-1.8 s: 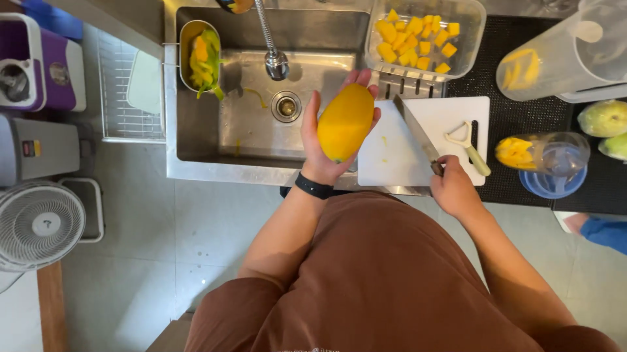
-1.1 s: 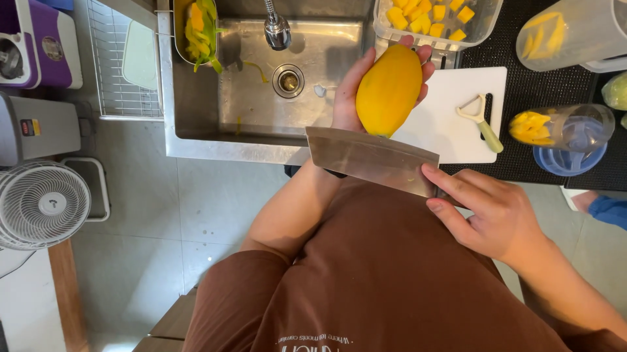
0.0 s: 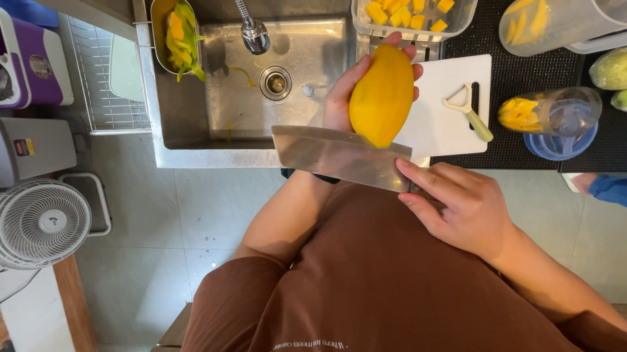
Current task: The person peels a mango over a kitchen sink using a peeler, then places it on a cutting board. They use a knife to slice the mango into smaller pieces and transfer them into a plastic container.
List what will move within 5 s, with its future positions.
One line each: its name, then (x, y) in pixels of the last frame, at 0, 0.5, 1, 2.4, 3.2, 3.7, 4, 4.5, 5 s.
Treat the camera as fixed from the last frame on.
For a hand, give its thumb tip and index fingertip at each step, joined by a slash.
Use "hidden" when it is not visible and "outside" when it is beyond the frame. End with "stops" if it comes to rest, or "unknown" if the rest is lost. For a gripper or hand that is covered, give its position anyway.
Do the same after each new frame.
peeled mango: (382, 96) (371, 98) (372, 103) (370, 104) (382, 108) (377, 110) (376, 103) (379, 108) (385, 120)
broad kitchen knife: (361, 161) (373, 152) (394, 147) (377, 130) (375, 128) (377, 139) (373, 131) (370, 129) (371, 109)
left hand: (368, 59)/(398, 39) (345, 61)/(373, 43) (355, 59)/(383, 36) (348, 56)/(371, 53) (357, 59)/(371, 62) (362, 57)/(386, 46) (366, 54)/(379, 54) (367, 58)/(378, 64) (380, 61)/(406, 58)
right hand: (403, 191)/(402, 163) (413, 180)/(411, 155) (425, 181)/(426, 152) (408, 172)/(410, 144) (408, 171)/(409, 143) (412, 184)/(427, 128) (407, 173)/(427, 118) (402, 171)/(436, 114) (410, 162)/(434, 95)

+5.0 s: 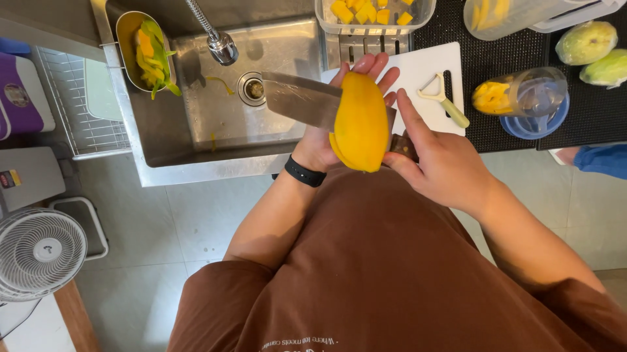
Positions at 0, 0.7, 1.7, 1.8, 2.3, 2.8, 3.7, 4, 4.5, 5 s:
peeled mango: (359, 122) (357, 124) (340, 95) (375, 96) (427, 84) (419, 92) stops
broad kitchen knife: (343, 112) (359, 106) (411, 120) (429, 117) (453, 121) (411, 124) (378, 127) stops
green-handled white peeler: (446, 103) (446, 103) (446, 103) (446, 103) (462, 93) (459, 98) stops
mango cheek slice: hidden (366, 112) (387, 102) (387, 102) (387, 102) (386, 108) (359, 112) (363, 109) (365, 105) (366, 104)
left hand: (346, 66)/(371, 60) (340, 119)/(360, 123) (344, 108)/(329, 80) (369, 120)/(366, 82) (426, 120)/(428, 73) (370, 144)/(372, 99) (358, 140)/(359, 104) (357, 138)/(360, 102) stops
right hand: (387, 161)/(402, 94) (390, 145)/(418, 86) (425, 156)/(425, 141) (443, 151)/(439, 136) (448, 145)/(455, 128) (421, 158)/(424, 150) (382, 159)/(388, 154) (380, 160)/(386, 156) (381, 162)/(387, 154) (382, 162)/(388, 165)

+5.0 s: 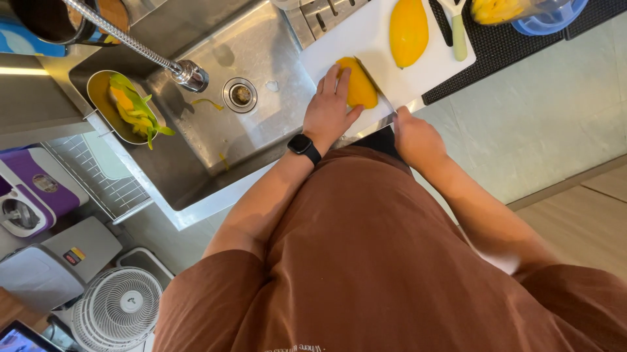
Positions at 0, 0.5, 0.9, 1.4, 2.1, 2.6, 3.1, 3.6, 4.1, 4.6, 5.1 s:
broad kitchen knife: (379, 91) (400, 96) (389, 89) (382, 82) (388, 83) (389, 80) (384, 77) (396, 93) (390, 86) (384, 90) (378, 81)
left hand: (361, 107)/(346, 69) (359, 98)/(349, 61) (367, 108)/(354, 77) (366, 108)/(355, 78) (364, 106)/(349, 59) (373, 107)/(358, 60) (372, 107)/(356, 59) (352, 96)/(364, 47) (364, 106)/(345, 76) (357, 104)/(349, 77) (359, 108)/(351, 82)
right hand: (396, 125)/(403, 124) (413, 129)/(420, 132) (404, 121)/(411, 117) (399, 111)/(404, 110) (399, 114)/(407, 119) (401, 113)/(408, 115) (400, 108)/(409, 112) (413, 124)/(421, 127) (402, 120)/(409, 119) (398, 124)/(405, 124) (390, 113)/(396, 111)

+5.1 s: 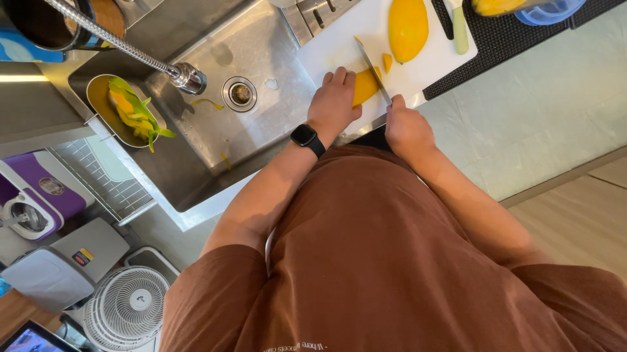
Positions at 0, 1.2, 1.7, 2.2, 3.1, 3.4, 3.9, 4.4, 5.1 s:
broad kitchen knife: (377, 78) outside (540, 83) (477, 132) (471, 142) (460, 141) (444, 119) (393, 90) (373, 72)
mango cheek slice: (361, 88) hidden (362, 97) (362, 97) (362, 97) (362, 97) (362, 93) (357, 67) (361, 68)
small mango trimmings: (386, 64) (386, 64) (386, 64) (394, 56) (481, 25) outside hidden hidden hidden
left hand: (359, 105)/(350, 79) (559, 39)/outside (411, 5)/outside (374, 64)/(376, 70) (470, 36)/(475, 23) outside (340, 112)/(354, 78) (333, 75)/(339, 40) (360, 93)/(339, 57)
right hand: (390, 110)/(396, 108) outside unknown

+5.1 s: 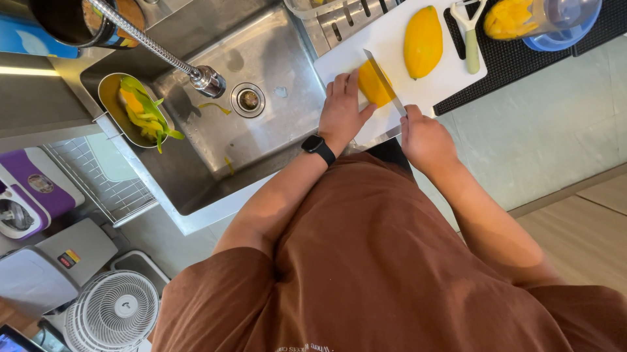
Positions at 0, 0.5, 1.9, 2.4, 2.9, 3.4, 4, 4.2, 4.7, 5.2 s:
broad kitchen knife: (388, 88) (386, 88) (378, 77) (381, 79) (375, 85) (372, 85) (370, 79) (386, 73) (420, 112) (412, 102)
mango cheek slice: (375, 83) (375, 83) (374, 84) (374, 84) (374, 83) (375, 83) (373, 83) (373, 83) (382, 93) (381, 102)
left hand: (373, 108)/(355, 72) (373, 105)/(355, 70) (371, 106)/(355, 72) (368, 103)/(354, 75) (365, 99)/(355, 77) (363, 96)/(355, 77) (369, 99)/(354, 78) (365, 100)/(355, 76) (358, 94)/(373, 80) (372, 119)/(362, 97)
right hand: (403, 123)/(408, 114) (403, 123)/(405, 114) (395, 108)/(400, 103) (397, 115)/(401, 106) (392, 119)/(396, 112) (391, 117)/(396, 113) (385, 110)/(392, 110) (397, 107)/(402, 103) (426, 147)/(433, 153) (416, 137)/(423, 132)

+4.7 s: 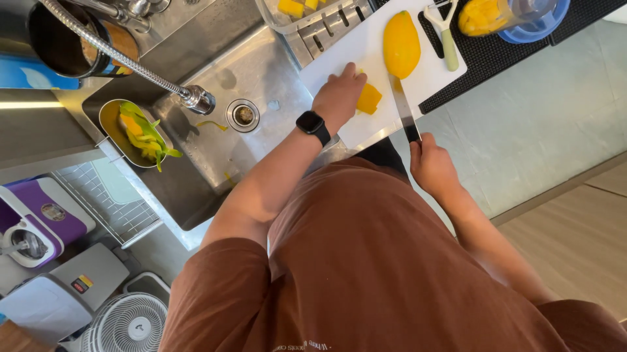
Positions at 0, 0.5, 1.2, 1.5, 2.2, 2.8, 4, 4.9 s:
broad kitchen knife: (405, 111) (396, 103) (385, 87) (386, 87) (378, 96) (373, 87) (365, 94) (359, 102)
left hand: (343, 100)/(356, 85) (359, 122)/(347, 103) (362, 115)/(346, 96) (362, 115)/(346, 93) (364, 111)/(352, 86) (364, 110)/(353, 84) (359, 111)/(348, 88) (351, 117)/(339, 97)
right hand: (414, 145)/(421, 150) (403, 136)/(410, 131) (397, 119)/(400, 110) (399, 120)/(401, 109) (394, 128)/(396, 119) (387, 116)/(391, 113) (383, 123)/(389, 120) (377, 131)/(383, 129)

